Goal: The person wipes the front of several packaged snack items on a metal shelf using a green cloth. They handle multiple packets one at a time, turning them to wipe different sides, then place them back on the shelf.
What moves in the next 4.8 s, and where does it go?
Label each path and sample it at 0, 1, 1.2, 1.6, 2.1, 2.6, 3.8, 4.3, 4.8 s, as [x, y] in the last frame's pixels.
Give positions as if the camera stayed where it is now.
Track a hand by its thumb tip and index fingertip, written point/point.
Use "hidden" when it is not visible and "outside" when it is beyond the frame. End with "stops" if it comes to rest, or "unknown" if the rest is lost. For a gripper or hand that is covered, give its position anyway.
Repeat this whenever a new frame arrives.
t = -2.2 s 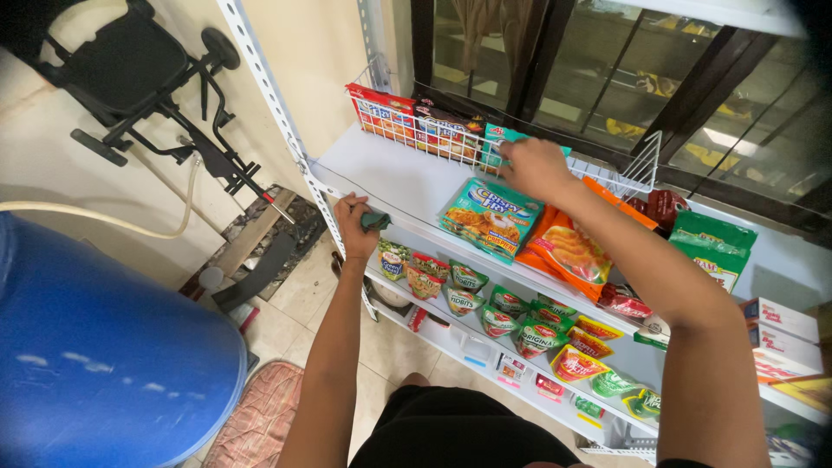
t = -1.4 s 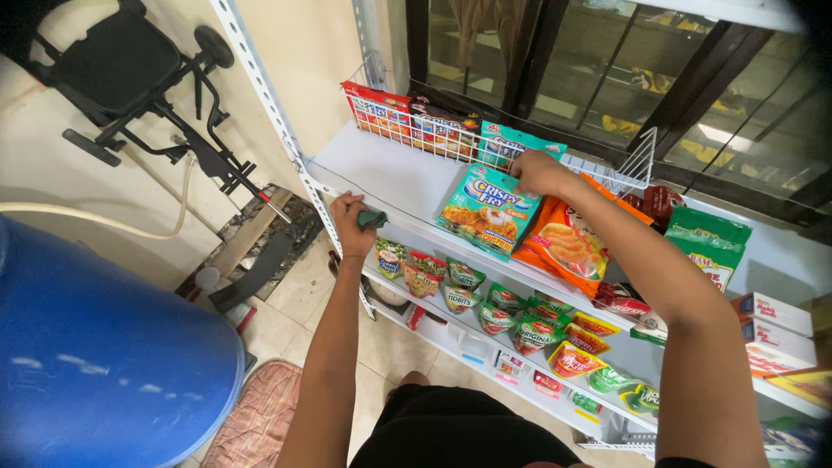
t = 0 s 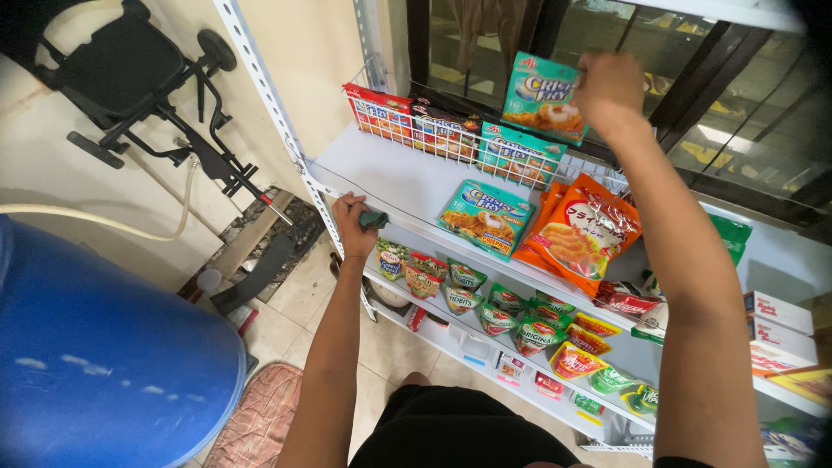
teal Crispy Fry packet: [546, 99] [526, 135] [525, 133] hidden hidden hidden hidden hidden hidden
teal Crispy Fry packet: [485, 218] [485, 218] [485, 218] [485, 218] [483, 218] [486, 214] [553, 67] [521, 125] [521, 132]
right hand: [580, 84]/[581, 72] [536, 139]/[537, 135] [538, 132]/[540, 131] [523, 138]/[524, 130] [500, 225]/[501, 190] [515, 192]/[516, 185] [602, 48]/[594, 35] [548, 110]/[548, 109] [542, 131]/[541, 128]

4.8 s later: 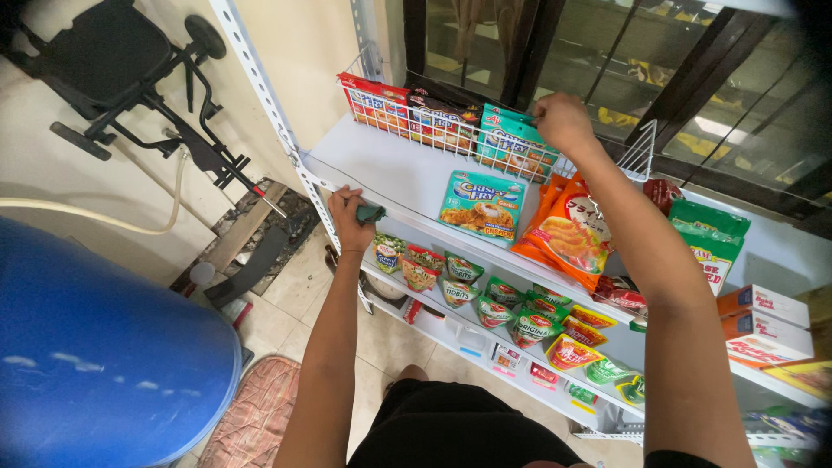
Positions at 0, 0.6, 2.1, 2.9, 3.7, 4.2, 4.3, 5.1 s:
teal Crispy Fry packet: [482, 205] [482, 205] [476, 199] [522, 78] [521, 112] [519, 122] [520, 122] hidden
right hand: [538, 122]/[538, 119] [526, 120]/[528, 115] [500, 171]/[496, 168] [572, 51]/[565, 44] [555, 99]/[547, 90] [542, 124]/[532, 117] [541, 126]/[533, 118] [586, 133]/[592, 131]

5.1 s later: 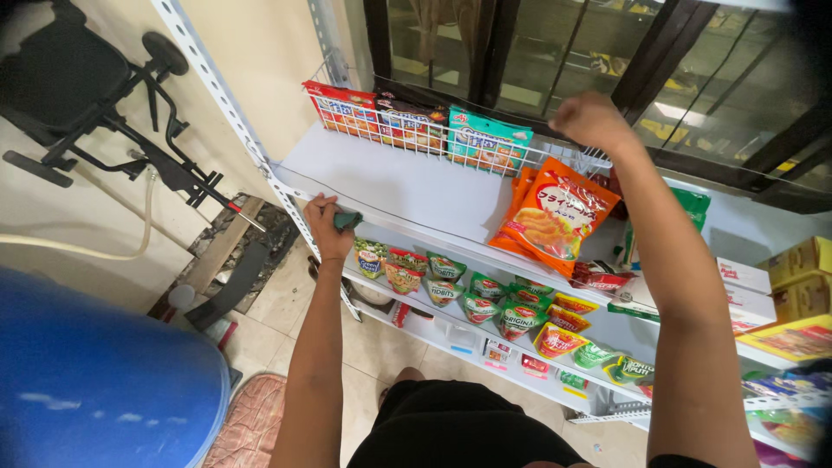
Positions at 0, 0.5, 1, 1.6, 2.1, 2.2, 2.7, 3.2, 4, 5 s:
green cloth: [347, 220] [352, 223] [413, 242] [414, 237] [418, 240] [416, 237] [439, 249] [461, 254] [473, 253] [472, 257]
orange snack packet: [556, 216] [557, 214] [552, 205] [541, 161] [511, 68] [516, 50] [644, 49] [664, 136] [694, 173] [816, 204]
left hand: [344, 224]/[340, 214] [349, 225]/[344, 216] [410, 242]/[407, 234] [422, 239]/[410, 231] [421, 242]/[412, 233] [421, 240]/[410, 232] [439, 251]/[435, 243] [462, 258]/[459, 251] [470, 257]/[470, 250] [469, 263]/[470, 256]
right hand: [554, 127]/[560, 125] [584, 181]/[585, 175] [578, 168]/[580, 164] [564, 125]/[561, 124] [538, 48]/[534, 52] [547, 33]/[539, 32] outside [611, 92]/[606, 91] [591, 126]/[593, 122] [575, 217]/[561, 159]

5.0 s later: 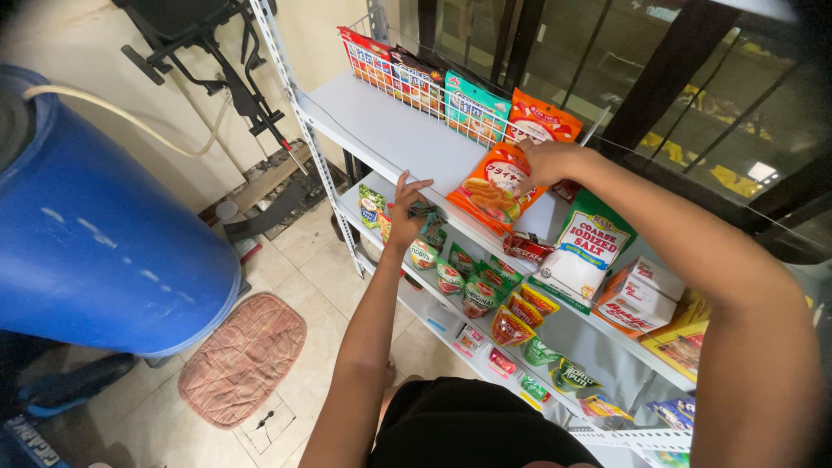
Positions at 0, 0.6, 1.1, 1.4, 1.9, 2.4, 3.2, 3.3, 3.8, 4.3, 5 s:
orange snack packet: [495, 187] [494, 185] [489, 187] [488, 175] [528, 51] [578, 61] [548, 117] [549, 119] [555, 116] stops
orange snack packet: hidden hidden [518, 203] [518, 203] [518, 203] [518, 203] [518, 203] [518, 203] [518, 203] [518, 203] [493, 195]
right hand: [518, 197]/[526, 145] [513, 209]/[519, 140] [518, 178]/[519, 159] [514, 158]/[507, 144] [569, 48]/[573, 38] [611, 62]/[623, 56] [576, 128]/[573, 120] [578, 128]/[571, 116] [574, 112]/[574, 104] [517, 160]/[529, 153] [505, 207]/[525, 162]

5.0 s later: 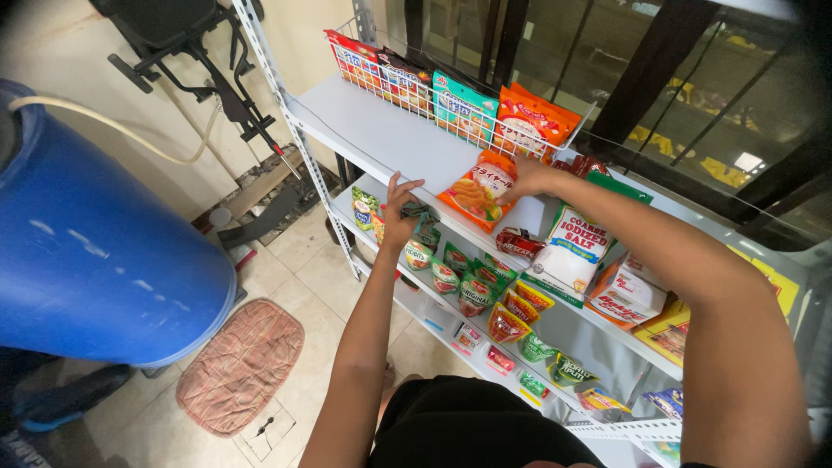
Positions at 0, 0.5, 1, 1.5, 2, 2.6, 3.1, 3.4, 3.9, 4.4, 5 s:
orange snack packet: [484, 190] [480, 184] [503, 126] [577, 40] [566, 82] [550, 98] [542, 91] [551, 109] stops
right hand: [499, 204]/[517, 158] [500, 174]/[504, 166] [523, 126]/[531, 111] [606, 41]/[619, 15] [574, 97]/[589, 84] [567, 111]/[561, 102] [549, 95]/[554, 89] [518, 136]/[516, 125] [504, 147]/[500, 122] [499, 135]/[497, 116] [490, 131]/[494, 117]

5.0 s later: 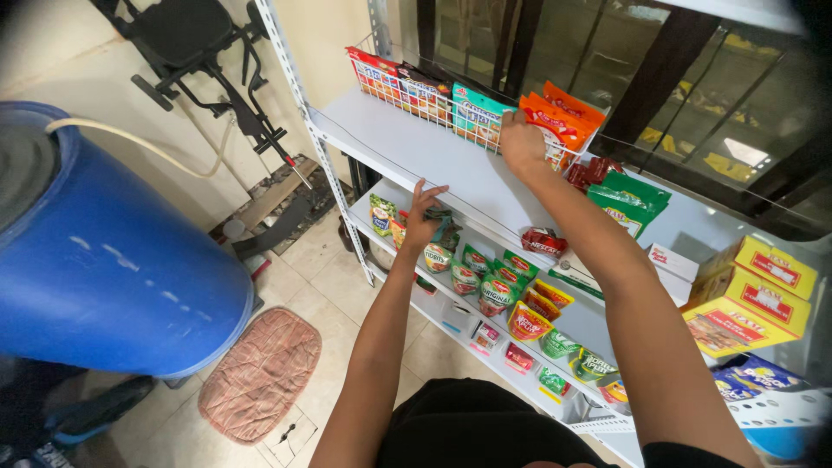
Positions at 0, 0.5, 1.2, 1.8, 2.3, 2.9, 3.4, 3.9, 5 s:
green cloth: [439, 217] [440, 217] [432, 220] [429, 191] [399, 162] [400, 163] [406, 159] [405, 164] [419, 176]
white wire basket: [465, 114] [463, 121] [460, 122] [462, 125] [465, 126] [462, 125] [465, 126] [462, 129] [434, 149]
left hand: [440, 221]/[435, 214] [441, 221]/[437, 214] [430, 222]/[431, 214] [436, 160]/[434, 135] [445, 135]/[454, 117] [445, 127]/[453, 108] [451, 119]/[452, 110] [452, 121]/[450, 112] [426, 141]/[423, 128]
right hand: [508, 133]/[511, 120] [501, 142]/[504, 129] [494, 147]/[496, 136] [516, 103]/[530, 89] [507, 145]/[540, 101] [517, 160]/[541, 126] [524, 155]/[536, 133] [519, 157]/[529, 136] [502, 176]/[510, 152]

